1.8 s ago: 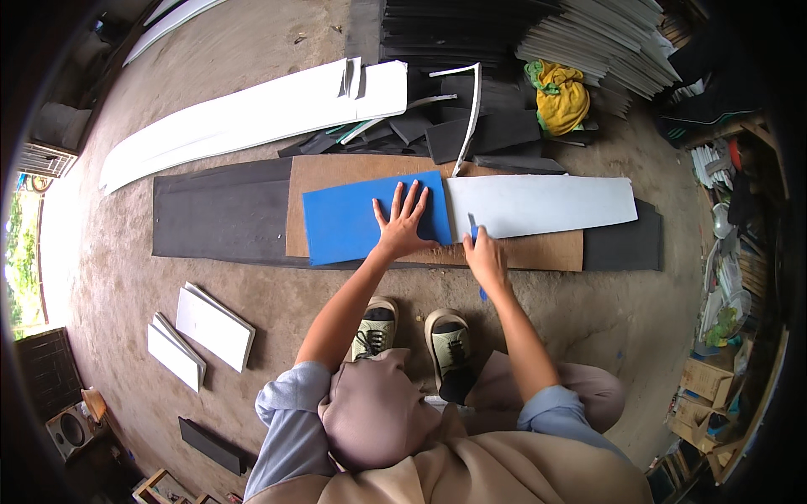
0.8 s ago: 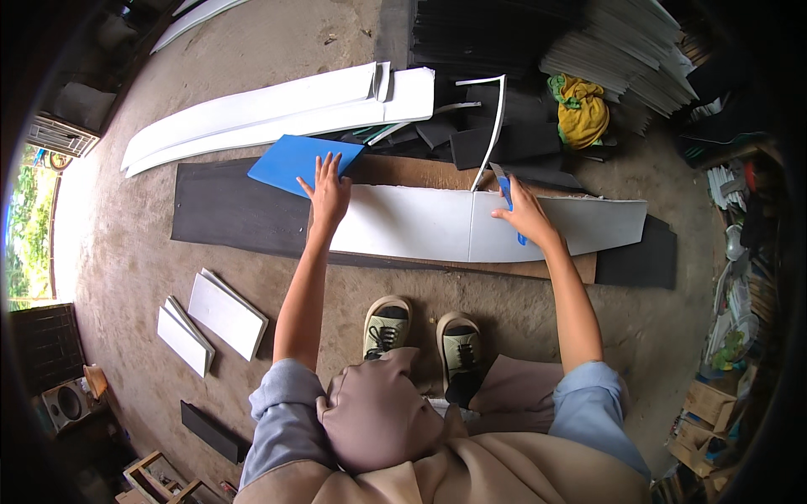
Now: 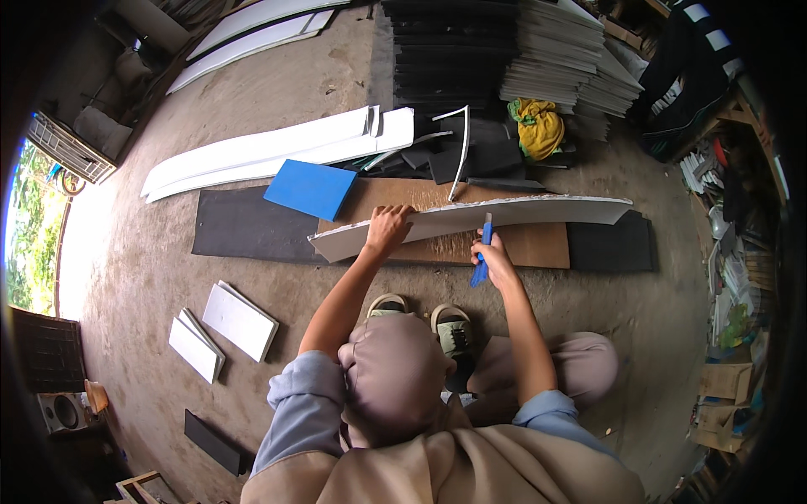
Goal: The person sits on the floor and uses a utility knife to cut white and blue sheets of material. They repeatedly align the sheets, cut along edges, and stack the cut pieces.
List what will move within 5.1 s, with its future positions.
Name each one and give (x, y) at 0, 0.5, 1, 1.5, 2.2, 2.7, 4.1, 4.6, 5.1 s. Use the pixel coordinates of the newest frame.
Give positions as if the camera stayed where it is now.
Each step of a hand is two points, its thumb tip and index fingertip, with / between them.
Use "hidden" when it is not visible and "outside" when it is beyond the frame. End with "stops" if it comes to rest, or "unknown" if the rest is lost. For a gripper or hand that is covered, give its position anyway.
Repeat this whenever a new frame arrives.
blue utility knife: (484, 248) (455, 225) (447, 232) (450, 235) (446, 241) (448, 240) (444, 235) (441, 244) (442, 243)
white foam sheet: (454, 219) (452, 215) (445, 214) (446, 214) (439, 220) (444, 218) (439, 214) stops
left hand: (414, 225)/(412, 211) (429, 217)/(431, 207) (431, 218)/(431, 208) (431, 219)/(432, 209) (429, 227)/(429, 217) (429, 227)/(432, 217) (428, 228)/(426, 222) (428, 234)/(428, 226) (440, 224)/(436, 217)
right hand: (474, 243)/(479, 231) (454, 235)/(464, 234) (446, 241)/(455, 238) (448, 245)/(456, 242) (444, 248)/(455, 239) (447, 248)/(454, 246) (441, 242)/(451, 242) (441, 247)/(448, 248) (437, 247)/(445, 248)

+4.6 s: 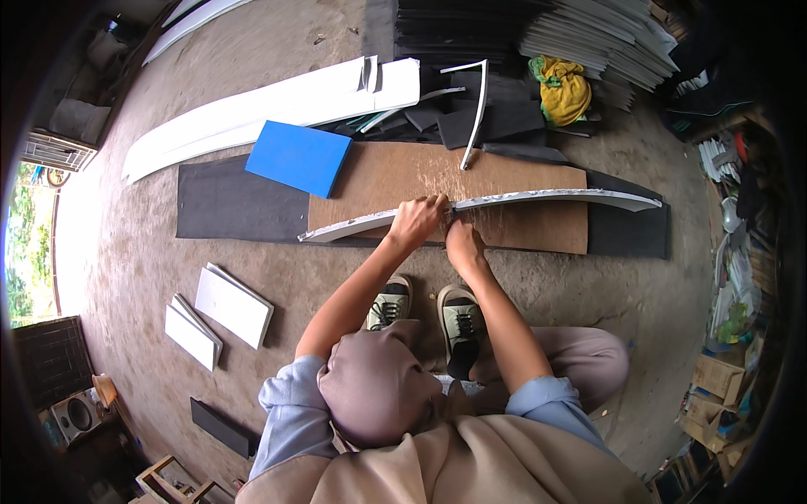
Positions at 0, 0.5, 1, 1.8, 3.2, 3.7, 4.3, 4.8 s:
blue utility knife: (451, 220) (452, 218) (448, 223) (447, 206) (509, 205) (505, 155) (446, 143) (469, 125)
white foam sheet: (454, 205) (458, 199) (453, 206) (455, 188) (351, 205) (376, 195) (340, 192) (355, 72)
left hand: (437, 212)/(438, 202) (451, 201)/(447, 192) (448, 207)/(444, 198) (448, 187)/(444, 177) (434, 174)/(422, 161) (474, 176)/(467, 155) (331, 187)/(316, 172) (304, 179)/(288, 152)
right hand: (451, 224)/(458, 224) (446, 223)/(455, 223) (443, 230)/(454, 223) (441, 209)/(450, 206) (493, 204)/(503, 210) (504, 129)/(499, 126) (435, 110)/(436, 118) (435, 114)/(458, 95)

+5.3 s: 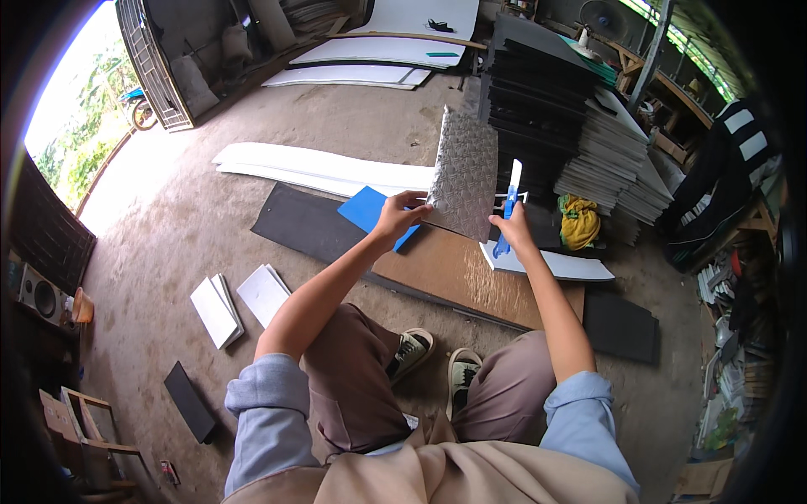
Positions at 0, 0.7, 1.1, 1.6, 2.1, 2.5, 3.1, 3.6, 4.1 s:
blue rectangular sheet: (372, 214) (372, 214) (372, 214) (372, 214) (372, 214) (372, 214) (376, 214) (420, 191) (396, 254)
blue utility knife: (509, 210) (503, 205) (506, 215) (469, 262) (476, 269) (463, 265) stops
white foam sheet: (463, 174) (429, 231) (426, 224) (386, 232) (399, 254) (365, 283) (362, 290) (404, 267) (401, 245)
left hand: (431, 206)/(428, 196) (392, 197)/(371, 198) (363, 197)/(366, 202) (343, 217)/(342, 217) (355, 225)/(357, 225) (319, 255)/(320, 258) (317, 272)/(319, 275) (363, 243)/(362, 246) (359, 265)/(350, 259)
right hand: (489, 218)/(503, 209) (485, 205)/(496, 204) (495, 206)/(506, 208) (468, 270)/(467, 262) (474, 277)/(480, 269) (438, 252)/(438, 250) (411, 230)/(416, 233) (492, 223)/(490, 220) (453, 273)/(457, 268)

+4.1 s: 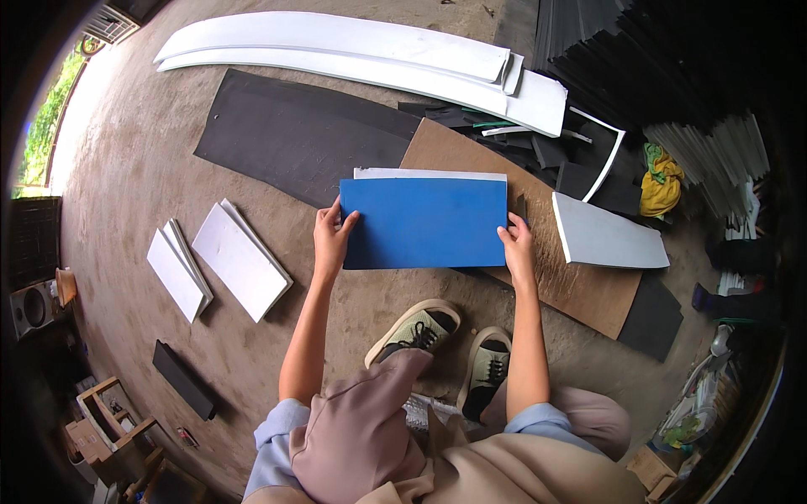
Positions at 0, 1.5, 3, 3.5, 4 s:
blue rectangular sheet: (424, 223) (436, 213) (446, 217) (436, 198) (436, 196)
blue utility knife: (521, 207) hidden (522, 242) (522, 239) (510, 215)
white foam sheet: (426, 174) (434, 172) (491, 206) (483, 193) (483, 190)
left hand: (357, 211)/(341, 194) (365, 207)/(352, 191) (418, 199)/(396, 189) (415, 198)/(377, 181) (451, 231)/(442, 157)
right hand: (501, 227)/(506, 216) (499, 224)/(508, 216) (513, 254)/(520, 250) (519, 232)/(519, 229) (506, 204)/(499, 215)

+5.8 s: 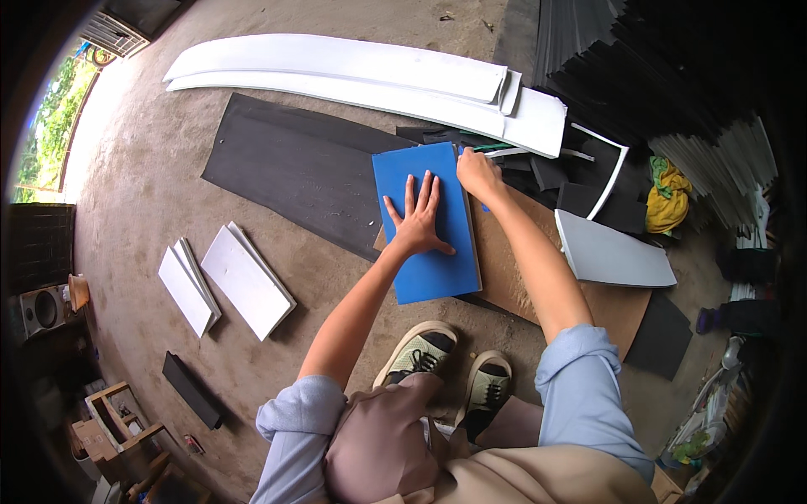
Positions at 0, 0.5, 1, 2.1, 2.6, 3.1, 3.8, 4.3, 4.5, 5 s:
blue rectangular sheet: (426, 223) (426, 223) (426, 223) (426, 223) (422, 218) (378, 211) (356, 239) stops
blue utility knife: (472, 174) (489, 277) (478, 190) (519, 233) (518, 250) (518, 250) (517, 242) (566, 276) (588, 280) (579, 282)
white foam sheet: (469, 217) (469, 217) (469, 217) (469, 217) (460, 188) (437, 223) (475, 196) (506, 334) (501, 324) (498, 324)
right hand: (461, 156)/(470, 159) (476, 253)/(480, 260) (470, 174)/(478, 178) (512, 243)/(526, 224) (473, 227)/(471, 223) (477, 230)/(475, 226) (509, 254)/(523, 241) (561, 270)/(554, 261) (577, 284)/(559, 281) (572, 277)/(564, 274)

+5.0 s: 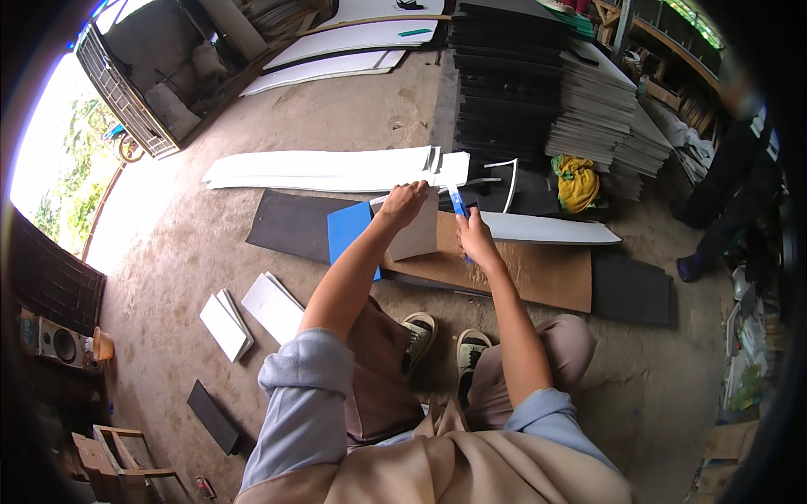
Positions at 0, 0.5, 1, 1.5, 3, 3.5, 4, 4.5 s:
blue utility knife: (459, 209) (441, 212) (443, 211) (440, 205) (442, 224) (437, 220) (442, 232) (442, 234)
left hand: (425, 198)/(422, 189) (425, 194)/(424, 189) (423, 196)/(426, 184) (421, 202)/(424, 191) (437, 205)/(430, 195) (432, 198)/(426, 190) (438, 205)/(432, 197) (441, 209)/(436, 203)
right hand: (461, 214)/(462, 220) (441, 223)/(450, 222) (441, 221)/(452, 218) (437, 214)/(448, 213) (440, 229)/(447, 232) (438, 227)/(446, 226) (434, 230)/(445, 229) (437, 239)/(446, 241)

